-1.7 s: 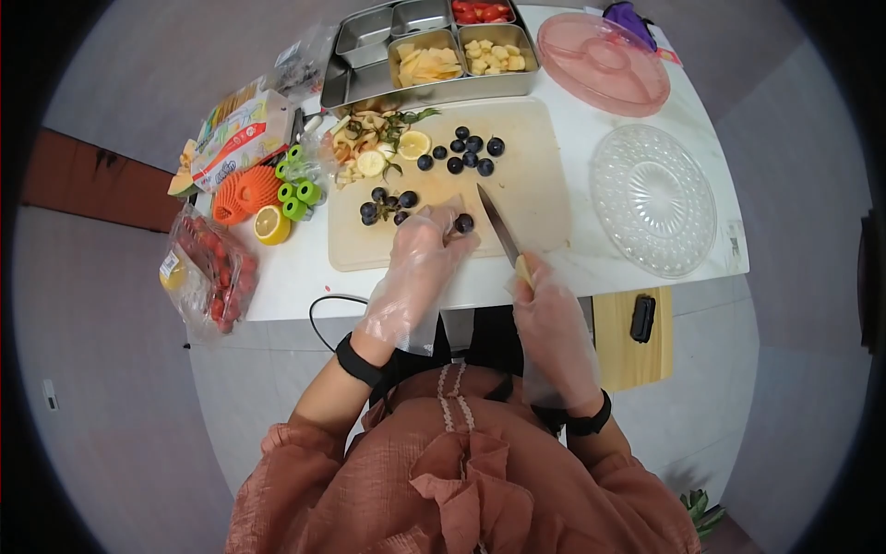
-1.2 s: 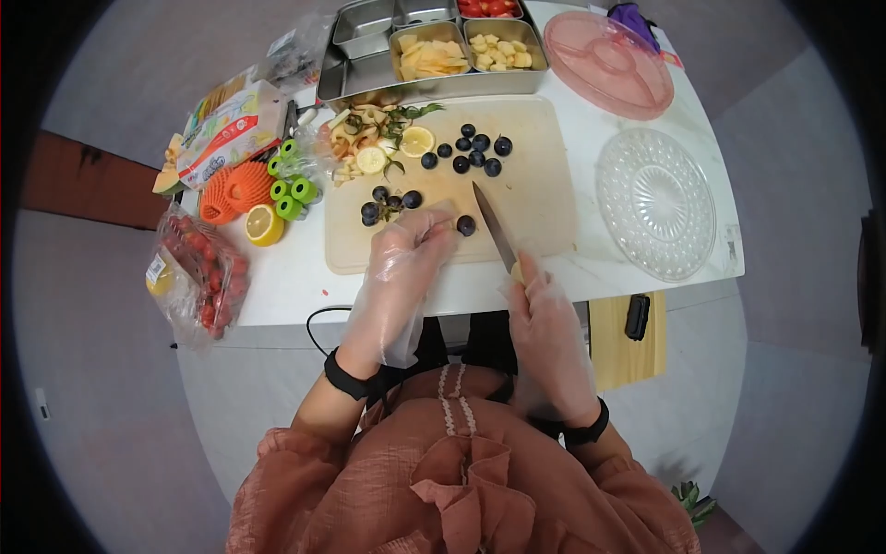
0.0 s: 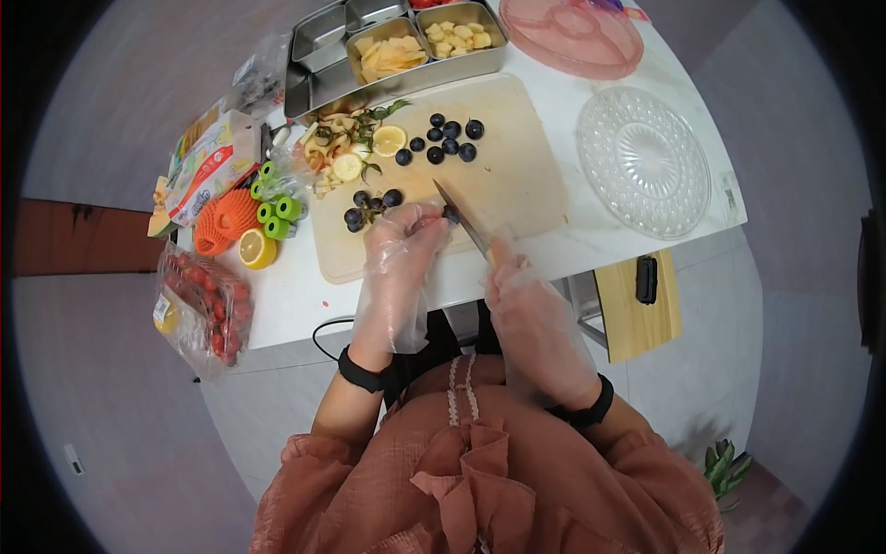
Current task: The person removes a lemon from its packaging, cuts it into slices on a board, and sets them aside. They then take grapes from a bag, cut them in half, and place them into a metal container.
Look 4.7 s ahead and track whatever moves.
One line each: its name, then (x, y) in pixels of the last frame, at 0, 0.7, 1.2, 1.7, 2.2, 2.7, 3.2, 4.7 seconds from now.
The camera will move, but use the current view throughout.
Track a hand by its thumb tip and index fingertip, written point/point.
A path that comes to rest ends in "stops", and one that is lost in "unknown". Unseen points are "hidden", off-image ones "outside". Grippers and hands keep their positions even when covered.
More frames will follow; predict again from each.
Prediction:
knife with pale handle: (471, 231) (472, 229) (472, 232) (469, 230) (478, 243) (486, 252) (472, 235) (479, 235)
left hand: (443, 225)/(442, 220) (441, 226)/(438, 220) (442, 225)/(439, 219) (441, 224)/(427, 218) (439, 222)/(426, 217) (442, 229)/(427, 209) (445, 236)/(435, 217) (440, 220)/(428, 204)
right hand: (500, 292)/(501, 259) (500, 292)/(499, 254) (501, 292)/(500, 249) (499, 281)/(498, 248) (511, 302)/(510, 259) (530, 310)/(529, 275) (507, 295)/(508, 280) (519, 288)/(519, 267)

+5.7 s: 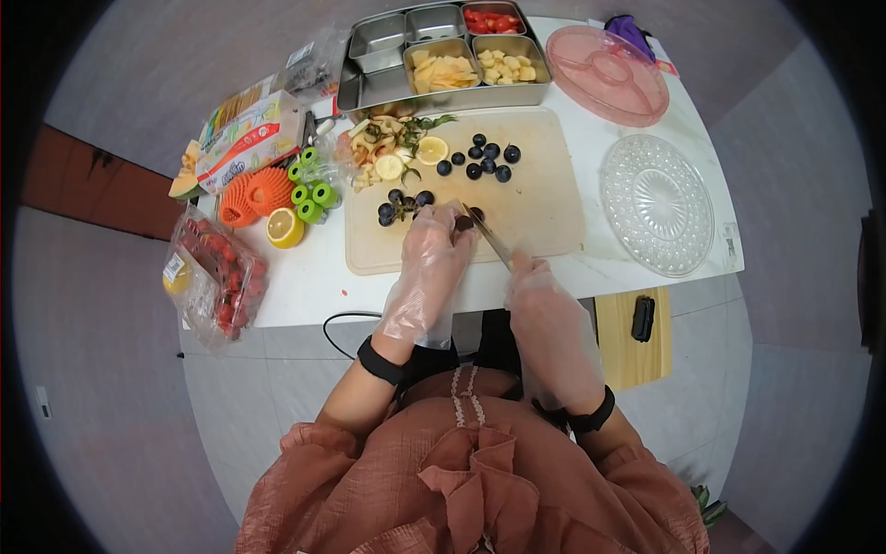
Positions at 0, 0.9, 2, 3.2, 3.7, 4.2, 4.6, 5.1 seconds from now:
knife with pale handle: (496, 244) (505, 246) (526, 201) (549, 197) (553, 207) (544, 203) stops
large dark grape: (468, 219) (473, 217) (429, 37) stops
green and steel fruit cutter: (324, 195) (324, 195) hidden hidden (333, 238) (325, 243) (325, 243) (319, 203)
left hand: (465, 233)/(460, 216) (478, 232)/(473, 203) (424, 28)/(416, 26) (475, 127)/(475, 128) (473, 67)/(472, 66) (213, 125)/(205, 79) (324, 272)/(318, 261) (337, 225)/(333, 223)
right hand: (525, 295)/(528, 267) (532, 296)/(529, 269) (544, 240)/(544, 214) (556, 238)/(556, 220) (554, 250)/(560, 226) stops

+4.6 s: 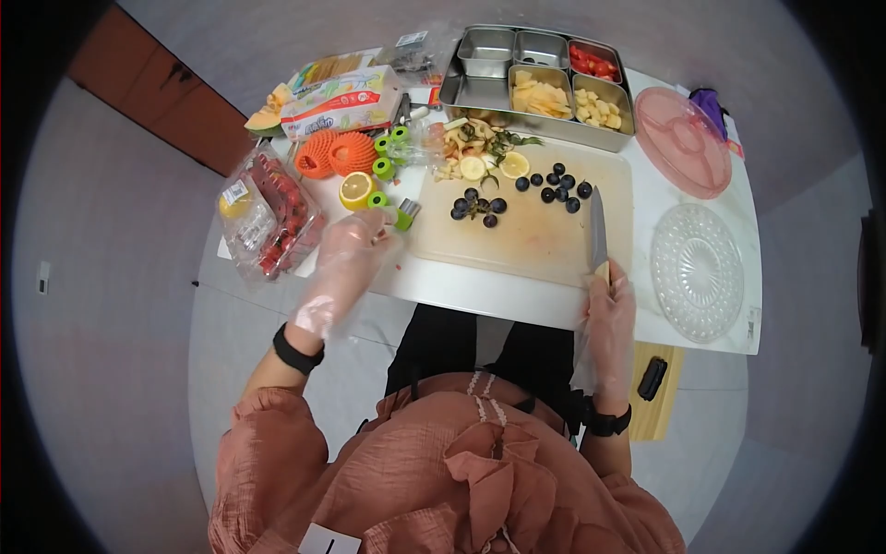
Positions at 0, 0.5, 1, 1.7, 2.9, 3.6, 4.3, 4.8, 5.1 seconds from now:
knife with pale handle: (599, 241) (602, 238) (603, 241) (591, 249) (572, 250) (561, 250) stops
dark grape: (547, 195) (547, 195) (547, 195) (547, 195) (545, 236) stops
green and steel fruit cutter: (406, 216) (405, 179) (410, 179) stops
left hand: (390, 242)/(386, 231) (411, 205)/(408, 202) (437, 198)/(441, 185) (521, 191)/(523, 177) (541, 248)/(544, 230) (538, 246)/(536, 229) (536, 248)/(533, 222) (536, 245)/(530, 218) (535, 241)/(526, 218)
right hand: (597, 280)/(601, 259) (600, 281)/(607, 262) (603, 284)/(606, 267) (597, 295)/(600, 272) (579, 293)/(585, 273) (570, 290)/(576, 267) (567, 293)/(574, 272) (570, 298)/(574, 282) (565, 297)/(570, 273)

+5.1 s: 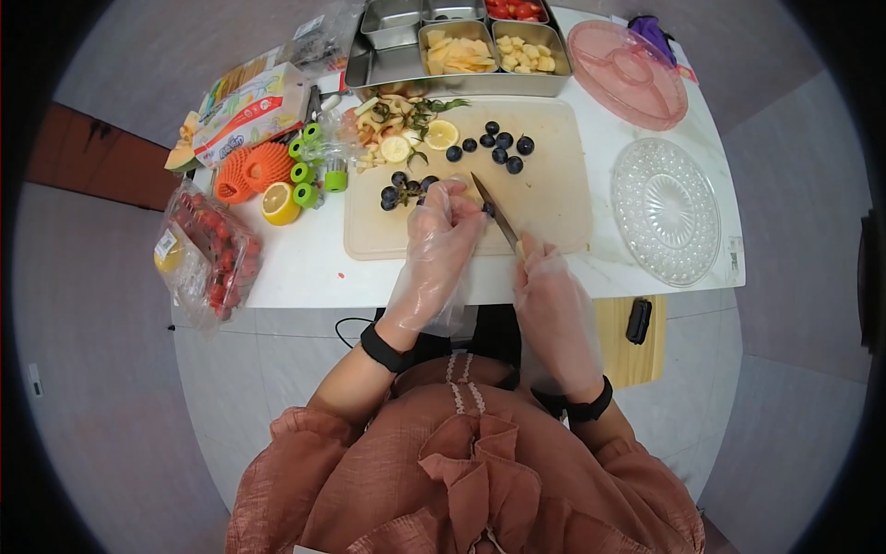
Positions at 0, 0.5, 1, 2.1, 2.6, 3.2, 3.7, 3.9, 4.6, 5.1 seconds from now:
knife with pale handle: (503, 223) (502, 226) (502, 231) (553, 236) (516, 245) (512, 244) (513, 247) (535, 249) (554, 225) (553, 216)
dark grape: (489, 209) (488, 207) (488, 206) (484, 207) (483, 209) (481, 210) (480, 209) (484, 207) (491, 208) (462, 88)
left hand: (477, 215)/(464, 191) (475, 216)/(462, 192) (476, 214)/(464, 186) (485, 226)/(471, 188) (482, 226)/(468, 193) (482, 222)/(463, 207) (479, 219)/(462, 205) (477, 223)/(467, 185) (495, 215)/(496, 198) (448, 44)/(447, 39)
right hand: (523, 271)/(524, 243) (523, 281)/(522, 247) (527, 286)/(528, 249) (578, 292)/(574, 263) (540, 291)/(542, 267) (547, 297)/(546, 292) (545, 301)/(542, 283) (564, 302)/(563, 275) (575, 266)/(572, 248) (573, 252)/(571, 233)

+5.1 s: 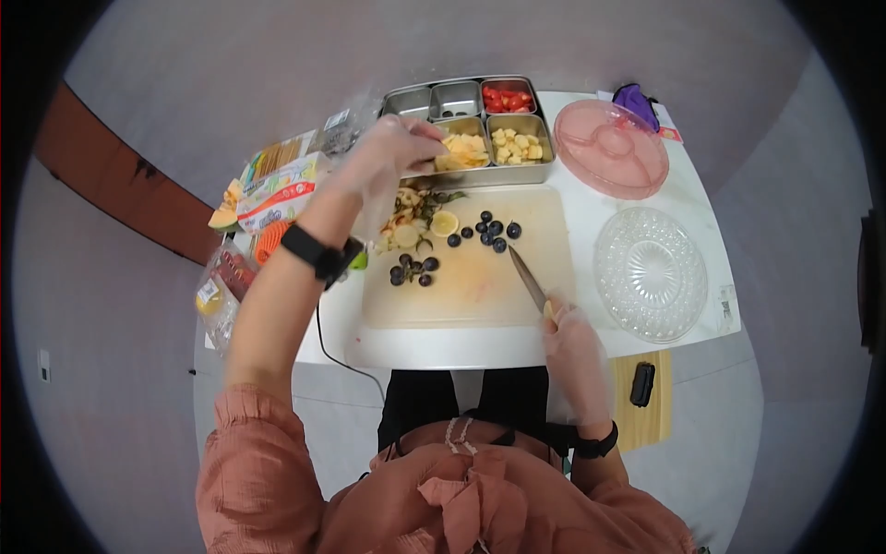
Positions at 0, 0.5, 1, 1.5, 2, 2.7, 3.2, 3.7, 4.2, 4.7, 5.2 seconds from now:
knife with pale handle: (534, 289) (551, 286) (556, 283) (555, 281) (554, 281) (555, 282) (555, 282) (555, 282) (555, 283) (552, 286) (510, 310)
dark grape: (462, 181) (447, 115) (445, 114) (445, 114) (445, 114) hidden hidden hidden hidden hidden hidden
dark grape: (454, 240) (454, 240) (454, 240) (454, 240) hidden hidden hidden (309, 346) (341, 293) (459, 296) (479, 294)
green and steel fruit cutter: hidden hidden hidden hidden (308, 299) (308, 310) (307, 317) (307, 317) (330, 266) stops
left hand: (441, 148)/(442, 143) (442, 109)/(446, 106) (447, 106)/(450, 104) (467, 174)/(467, 169) (456, 238)/(450, 235) (451, 166)/(456, 151) (253, 243)/(240, 150) (315, 354)/(315, 341) (347, 304)/(347, 286) (462, 310)/(461, 281) (479, 306)/(472, 274)
right hand: (552, 320)/(552, 303) (562, 321)/(566, 298) (560, 321)/(562, 303) (561, 317)/(562, 298) (555, 315)/(555, 296) (558, 316)/(561, 300) (559, 315)/(562, 295) (557, 316)/(564, 294) (557, 316)/(563, 298) (557, 325)/(561, 308) (524, 344)/(528, 326)

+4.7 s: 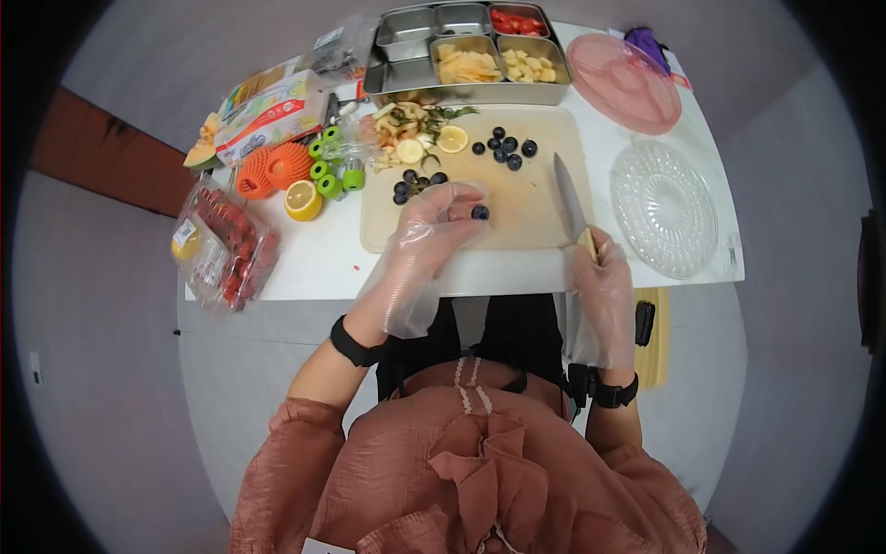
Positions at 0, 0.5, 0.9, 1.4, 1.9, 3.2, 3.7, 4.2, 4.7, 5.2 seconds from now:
knife with pale handle: (574, 208) (531, 231) (517, 226) (514, 226) (516, 226) (511, 224) (510, 229) (517, 239) stops
dark grape: (479, 212) (495, 213) stops
left hand: (482, 228)/(479, 197) (495, 227)/(485, 192) (495, 224)/(480, 185) (491, 224)/(474, 180) (494, 221)/(463, 179) (491, 216)/(461, 179) stops
right hand: (582, 249)/(582, 232) (547, 268)/(549, 250) (530, 268)/(535, 251) (529, 265)/(535, 260) (532, 266)/(535, 244) (526, 267)/(528, 245) (532, 283)/(537, 239) (543, 290)/(548, 251) (538, 279)/(538, 241) (545, 281)/(545, 265)

